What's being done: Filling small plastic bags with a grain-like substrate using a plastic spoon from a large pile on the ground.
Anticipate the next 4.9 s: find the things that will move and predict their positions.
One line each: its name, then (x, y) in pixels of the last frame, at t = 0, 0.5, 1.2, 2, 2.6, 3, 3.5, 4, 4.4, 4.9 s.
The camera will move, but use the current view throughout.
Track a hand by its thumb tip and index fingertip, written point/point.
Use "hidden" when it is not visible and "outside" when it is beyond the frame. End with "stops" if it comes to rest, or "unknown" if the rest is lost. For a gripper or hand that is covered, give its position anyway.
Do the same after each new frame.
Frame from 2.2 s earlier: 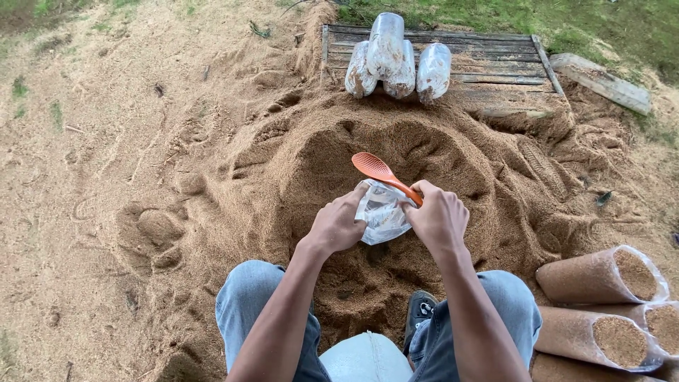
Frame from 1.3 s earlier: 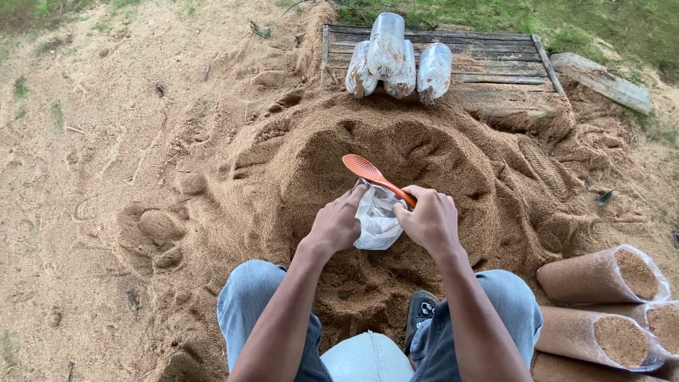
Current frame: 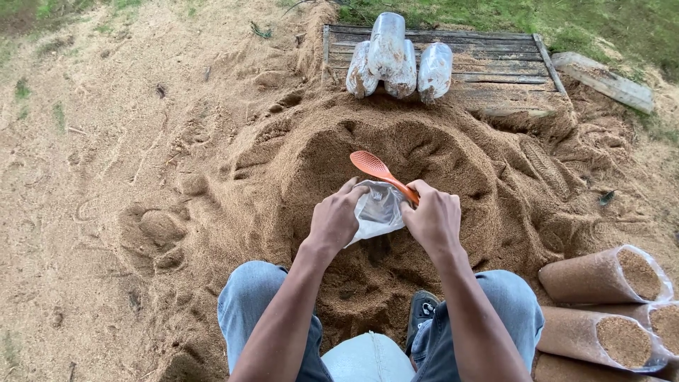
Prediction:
orange plastic spoon: (388, 176) (397, 170) (410, 166) (387, 182) (390, 171) (395, 208) (391, 260) (372, 279) (367, 303) (365, 297)
small clear plastic bag: (377, 212) (385, 210) (389, 198) (383, 211) (371, 193) (338, 199) (298, 205) (298, 211) (294, 212) (276, 202)
left hand: (344, 211)/(367, 193) (349, 208)/(376, 208) (343, 199)/(368, 196) (353, 206)/(361, 195) (332, 220)/(344, 186) (307, 204)/(314, 196) (265, 225)/(275, 192) (263, 226)/(274, 195) (260, 228)/(270, 197) (244, 225)/(250, 191)
right hand: (406, 204)/(404, 196) (423, 201)/(416, 194) (433, 199)/(424, 190) (407, 205)/(402, 199) (396, 190)/(404, 188) (400, 225)/(401, 229) (391, 289)/(394, 270) (394, 282)/(385, 285) (392, 299)/(379, 296) (393, 293)/(382, 290)

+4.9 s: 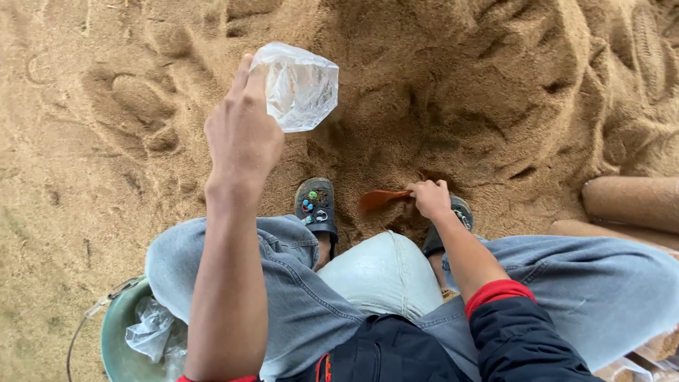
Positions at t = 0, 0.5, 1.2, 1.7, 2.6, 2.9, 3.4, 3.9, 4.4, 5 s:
orange plastic spoon: (386, 196) (291, 165) (303, 135) (312, 111) (353, 101) (369, 97) outside outside outside (422, 35)
small clear plastic bag: (298, 88) (257, 36) (257, 23) (265, 15) (291, 19) (304, 15) (321, 13) stops
left hand: (255, 122)/(258, 67) (227, 93)/(210, 26) (241, 80)/(211, 14) (247, 79)/(212, 13) (268, 80)/(248, 8) (293, 68)/(272, 12) (311, 58)/(294, 14) (313, 60)/(294, 10) (308, 58)/(291, 10) (308, 67)/(300, 16)
right hand: (418, 195)/(406, 190) (296, 171)/(306, 177) (327, 156)/(323, 174) (318, 123)/(317, 137) (315, 97)/(314, 109) (367, 112)/(363, 129) (470, 19)/(473, 5) outside (425, 3)/(401, 2) (445, 62)/(435, 62)

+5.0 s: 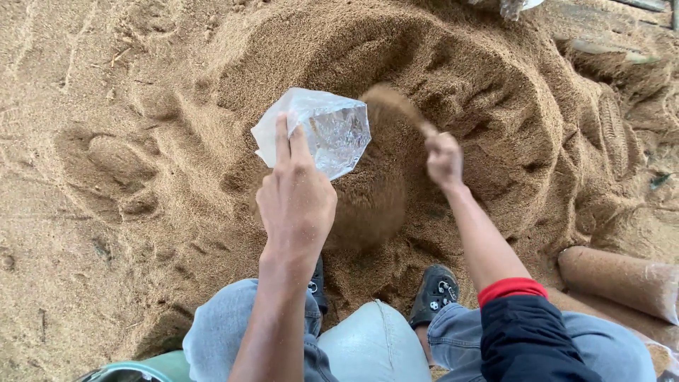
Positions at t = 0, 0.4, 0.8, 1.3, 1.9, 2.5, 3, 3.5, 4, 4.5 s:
orange plastic spoon: (410, 115) (417, 133) (458, 115) (406, 159) (527, 162) (493, 140) (416, 172) (458, 175) (422, 190) (527, 246)
small clear plastic bag: (319, 132) (321, 133) (330, 134) (334, 132) (341, 153) (363, 154) (381, 156) (380, 154) (383, 159) (448, 206)
left hand: (303, 182)/(297, 130) (302, 180)/(299, 132) (306, 181)/(303, 130) (309, 177)/(307, 124) (311, 195)/(315, 142) (336, 192)/(338, 140) (352, 192)/(365, 151) (348, 192)/(359, 148) (350, 198)/(363, 152) (420, 230)/(444, 203)
right hand: (431, 141)/(421, 140) (424, 149)/(419, 140) (460, 138)/(457, 133) (413, 180)/(406, 164) (512, 185)/(520, 177) (485, 172)/(485, 156) (423, 190)/(421, 177) (446, 201)/(444, 193) (429, 212)/(422, 195) (505, 256)/(515, 253)

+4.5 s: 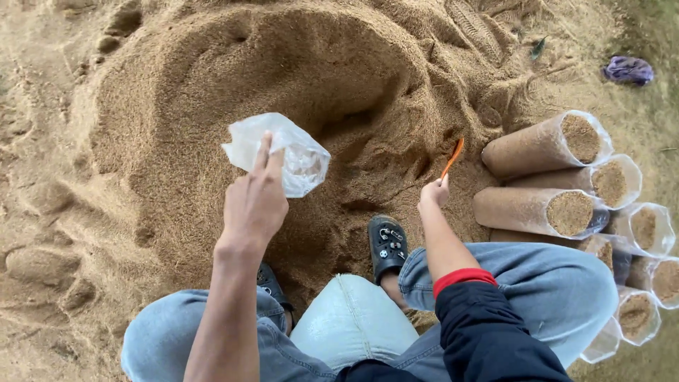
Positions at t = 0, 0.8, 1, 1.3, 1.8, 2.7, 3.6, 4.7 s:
orange plastic spoon: (452, 160) (438, 137) (405, 149) (331, 179) (278, 193) (328, 202) (257, 208) (318, 187)
small clear plastic bag: (282, 155) (287, 164) (276, 166) (248, 166) (207, 191) (211, 214) (228, 223) (216, 200)
left hand: (264, 187)/(282, 155) (254, 186)/(271, 151) (239, 188)/(251, 152) (213, 195)/(218, 153) (173, 220)/(173, 177) (174, 239)/(180, 197) (200, 223)/(202, 202) (190, 216)/(181, 186)
right hand: (439, 179)/(446, 172) (424, 161)/(430, 153) (398, 176)/(405, 165) (337, 194)/(337, 184) (298, 207)/(288, 198) (345, 210)/(340, 217) (288, 201)/(294, 210) (338, 187)/(337, 190)

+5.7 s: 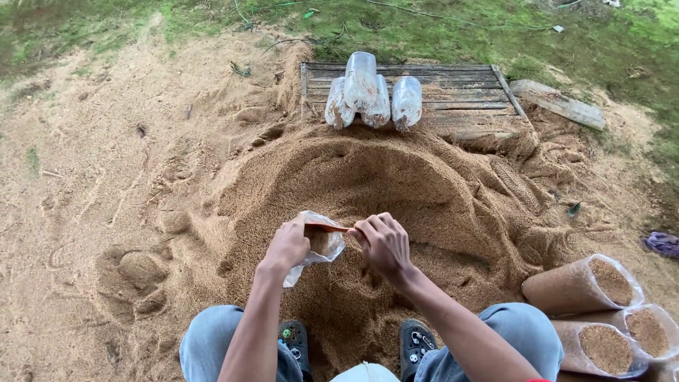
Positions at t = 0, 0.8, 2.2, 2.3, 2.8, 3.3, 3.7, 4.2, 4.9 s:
orange plastic spoon: (331, 227) (359, 280) (329, 216) (327, 215) (376, 269) (360, 258) (357, 211) (331, 224) (369, 204)
small clear plastic bag: (318, 243) (303, 240) (311, 239) (311, 235) (302, 234) (296, 233) (303, 232) (311, 240) (306, 226)
left hand: (303, 239)/(309, 227) (286, 241)/(289, 230) (293, 238)/(300, 218) (288, 233)/(295, 218) (281, 237)/(283, 220) (274, 238)/(275, 218) (281, 236)/(283, 225) (298, 239)/(303, 218) (288, 234)/(291, 220)
right hand: (353, 230)/(359, 230) (372, 283)/(370, 290) (354, 228)/(355, 224) (358, 227)/(356, 223) (388, 276)/(388, 274) (371, 261)/(375, 268) (375, 208)/(379, 218) (347, 223)/(350, 233) (386, 218)/(388, 219)

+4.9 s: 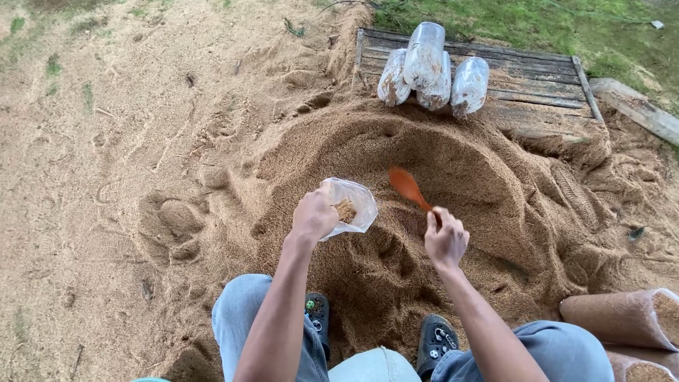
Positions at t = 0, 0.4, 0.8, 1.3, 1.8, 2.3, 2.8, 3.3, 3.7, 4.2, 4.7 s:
orange plastic spoon: (415, 194) (392, 260) (406, 236) (408, 195) (380, 209) (385, 197) (391, 268) (395, 249) (413, 194) (382, 208) (370, 194)
small clear plastic bag: (349, 207) (343, 210) (349, 207) (351, 211) (352, 221) (349, 210) (349, 205) (350, 206) (348, 206) (352, 214) (351, 207)
left hand: (330, 213)/(334, 198) (317, 217)/(329, 209) (320, 215)/(328, 205) (329, 217)/(340, 202) (331, 220)/(343, 202) (330, 221)/(337, 203) (326, 218)/(332, 200) (324, 217)/(330, 196) (324, 215)/(328, 196) (333, 218)/(341, 196) (332, 216)/(340, 196)
right hand: (432, 212)/(433, 213) (399, 269)/(398, 271) (416, 244)/(417, 251) (428, 206)/(431, 215) (396, 212)/(402, 222) (405, 214)/(411, 215) (401, 280)/(400, 281) (404, 253)/(407, 264) (425, 201)/(429, 217) (393, 212)/(399, 225) (405, 215)/(397, 203)

